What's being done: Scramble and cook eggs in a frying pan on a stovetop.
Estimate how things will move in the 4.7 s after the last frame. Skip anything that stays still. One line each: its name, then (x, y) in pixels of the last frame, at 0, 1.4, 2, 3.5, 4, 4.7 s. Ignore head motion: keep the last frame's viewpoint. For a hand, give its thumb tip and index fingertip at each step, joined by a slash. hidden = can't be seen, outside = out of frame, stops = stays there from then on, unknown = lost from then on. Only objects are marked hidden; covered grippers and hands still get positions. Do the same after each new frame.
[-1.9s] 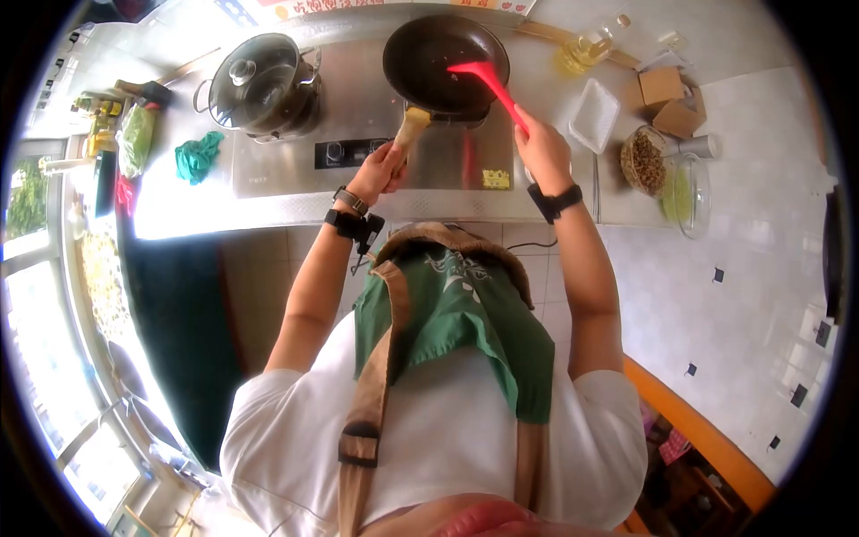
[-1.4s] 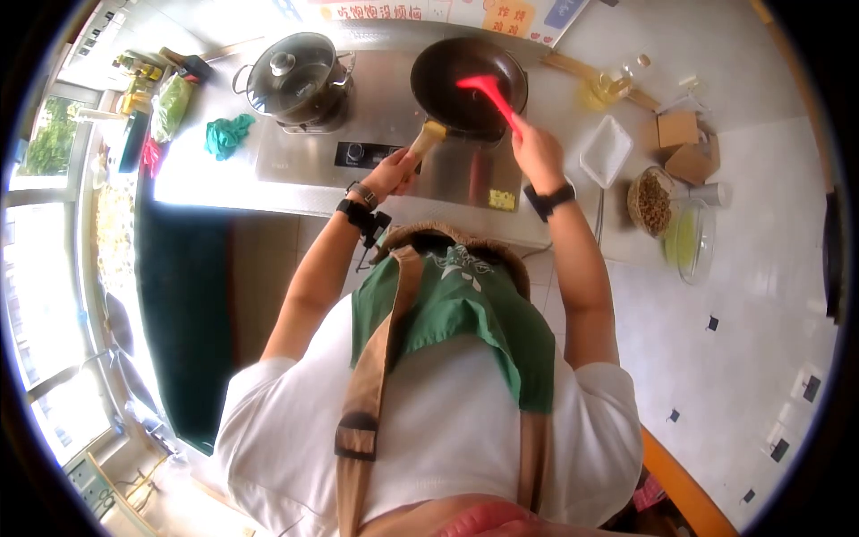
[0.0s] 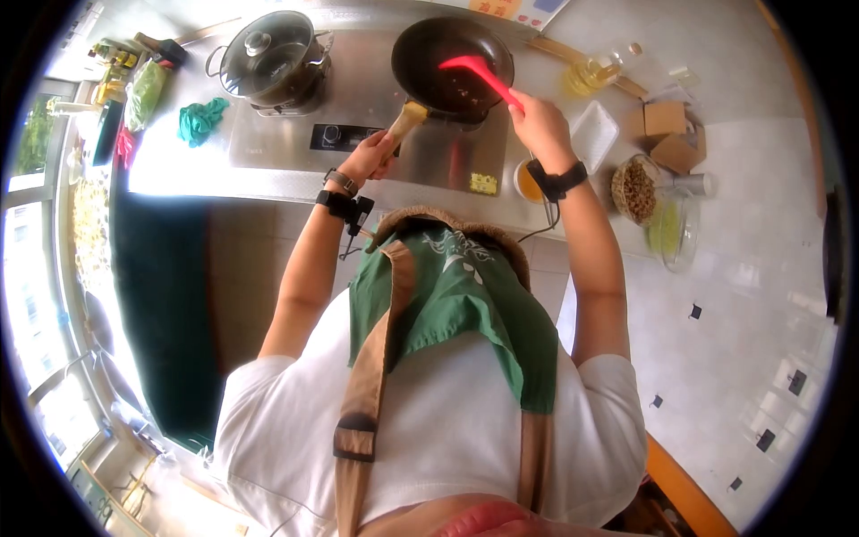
red spatula: (491, 79) (485, 98) (485, 106) (508, 107) (513, 96) (471, 100)
left hand: (391, 131)/(398, 132) (397, 129)/(401, 139) (389, 129)/(386, 146) (382, 92)/(380, 92) (374, 73)/(373, 66) (379, 139)/(385, 137)
right hand: (514, 105)/(512, 95) (509, 131)/(508, 115) (507, 151)/(509, 131) (525, 170)/(533, 151) (530, 160)/(534, 147) (477, 140)/(478, 137)

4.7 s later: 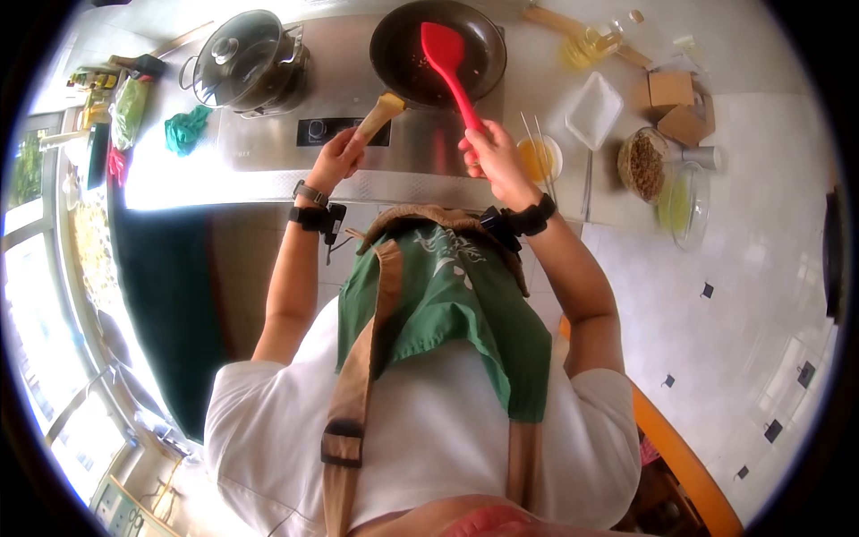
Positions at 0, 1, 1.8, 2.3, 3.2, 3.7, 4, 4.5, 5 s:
red spatula: (455, 83) (440, 68) (476, 66) (494, 45) (438, 44) (438, 47) (447, 57) (436, 61) (490, 71)
right hand: (465, 127)/(467, 122) (456, 97)/(456, 85) (499, 105)/(497, 84) (519, 105)/(512, 68) (471, 75)/(462, 58) (474, 82)/(466, 66) (491, 94)/(478, 75) (486, 98)/(474, 80) (527, 110)/(518, 91)

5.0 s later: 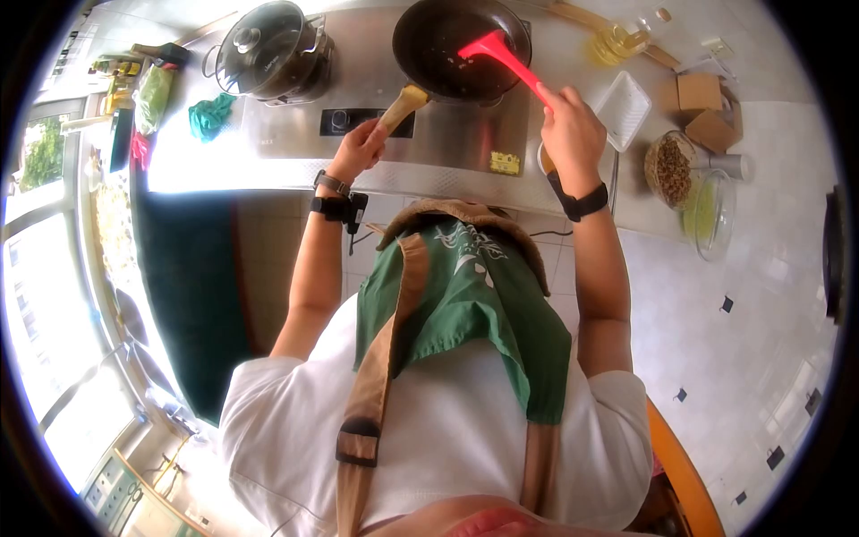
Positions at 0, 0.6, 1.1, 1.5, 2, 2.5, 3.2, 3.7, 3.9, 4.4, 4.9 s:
red spatula: (513, 64) (512, 62) (496, 63) (506, 64) (517, 77) (497, 72) (496, 84) (508, 82) (510, 86) (510, 94) (507, 94)
left hand: (383, 122)/(389, 119) (384, 123)/(389, 121) (385, 125)/(390, 121) (387, 126)/(391, 123) (384, 127)/(389, 125) (385, 127)/(391, 126) (386, 128)/(392, 127) (377, 124)/(385, 124) (352, 131)/(353, 120) (347, 140)/(344, 127) (343, 155)/(344, 129)
right hand: (551, 106)/(542, 85) (545, 107)/(539, 86) (533, 101)/(524, 81) (537, 108)/(534, 88) (540, 119)/(530, 119) (510, 92)/(509, 106) (515, 133)/(520, 122) (523, 137)/(533, 127) (525, 143)/(539, 129) (522, 148)/(537, 133) (520, 150)/(535, 136)

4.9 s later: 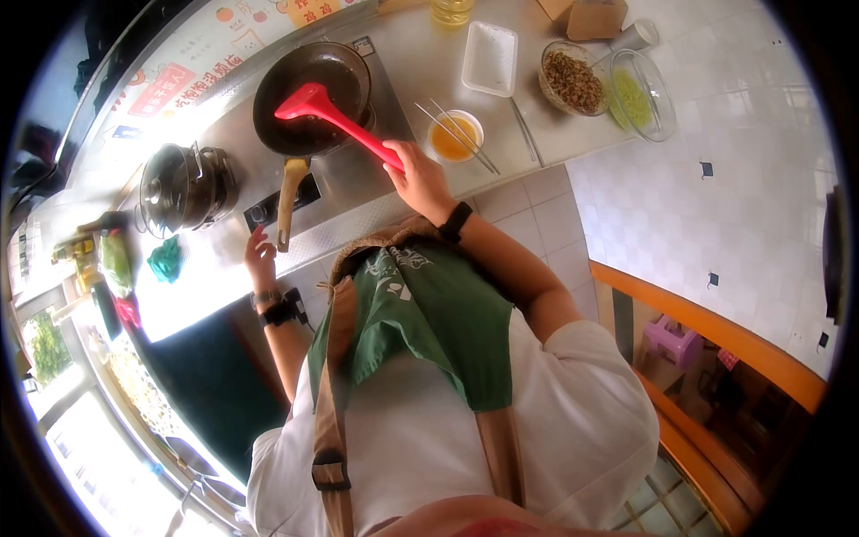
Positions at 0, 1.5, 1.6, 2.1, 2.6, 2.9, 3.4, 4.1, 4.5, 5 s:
red spatula: (346, 124) (343, 123) (343, 122) (342, 123) (341, 124) (357, 119) (499, 75) (489, 84) (456, 103) (459, 112)
small white bowl: (455, 136) (455, 136) (455, 136) (455, 136) (455, 136) (455, 136) (455, 136) (463, 142) (461, 157) (465, 162)
pair of metal chopsticks: (458, 136) (458, 136) (458, 136) (458, 136) (458, 136) (458, 136) (458, 136) (458, 136) (452, 158) (454, 165)
right hand: (388, 162)/(391, 141) (385, 161)/(385, 146) (385, 161)/(385, 147) (384, 163)/(384, 146) (387, 171)/(385, 152) (399, 171)/(404, 152) (530, 121)/(530, 107) (527, 120)/(524, 106) (499, 138)/(491, 117) (493, 144)/(485, 121)

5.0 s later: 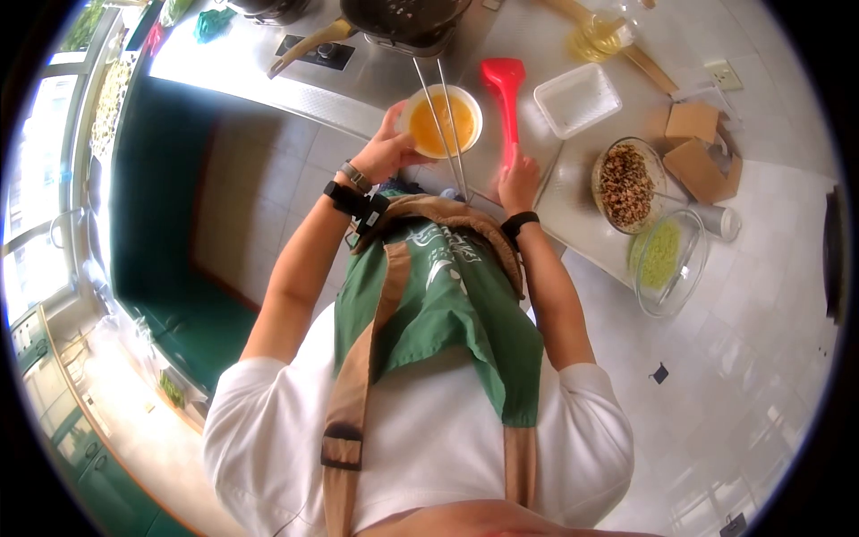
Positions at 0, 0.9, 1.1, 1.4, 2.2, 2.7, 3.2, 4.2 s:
black frying pan with wooden handle: (405, 11) (405, 11) (405, 11) (405, 11) (405, 11) (405, 11) (405, 11) outside
red spatula: (509, 113) (465, 83) stops
small white bowl: (442, 121) (389, 48) (358, 15) outside outside outside outside (426, 42)
pair of metal chopsticks: (443, 126) (452, 51) (438, 13) outside outside outside outside (489, 69)
left hand: (418, 133)/(412, 100) (369, 62)/(377, 36) (341, 27)/(357, 4) outside outside outside outside (301, 20)/(297, 41)
right hand: (509, 162)/(520, 137) (463, 47)/(463, 45) (454, 3)/(447, 6) outside outside outside outside (475, 48)/(493, 26)

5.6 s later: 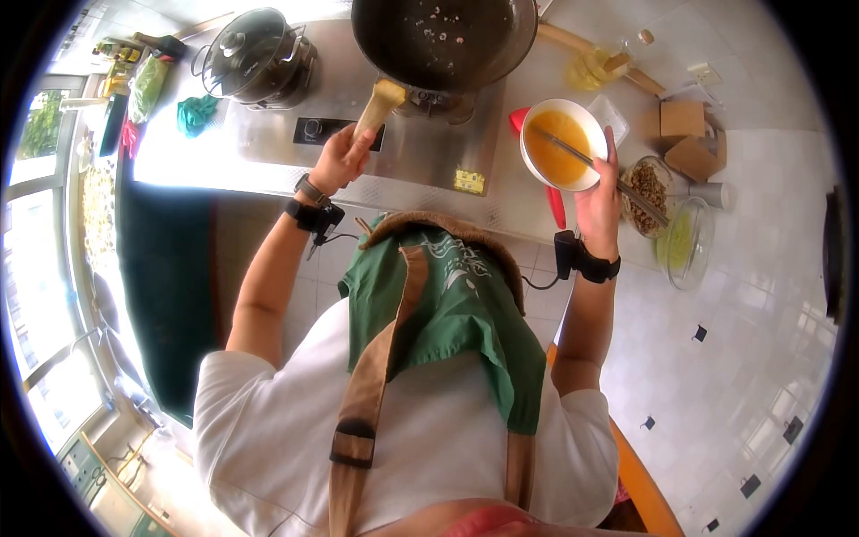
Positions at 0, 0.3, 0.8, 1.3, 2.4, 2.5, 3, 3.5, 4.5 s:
black frying pan with wooden handle: (444, 28) (442, 38) (440, 69) stops
small white bowl: (562, 144) (563, 144) (553, 128) (518, 73) (444, 23) (444, 21) (446, 11) (437, 43) (434, 13)
pair of metal chopsticks: (600, 173) (601, 176) (594, 160) (573, 98) (457, 91) (459, 97) (478, 96) (492, 111) (509, 71)
left hand: (372, 127)/(368, 143) (372, 123)/(365, 143) (369, 135)/(361, 152) (347, 126)/(347, 131) (291, 134)/(303, 128) (289, 133)/(301, 126) (278, 68)/(276, 33) (419, 58)/(455, 13) (411, 41)/outside
right hand: (604, 156)/(604, 127) (602, 158)/(604, 130) (588, 139)/(592, 113) (549, 75)/(558, 55) (456, 46)/(421, 12) (460, 48)/(419, 15) (470, 43)/(414, 16) (469, 71)/(412, 58) (493, 48)/(490, 47)

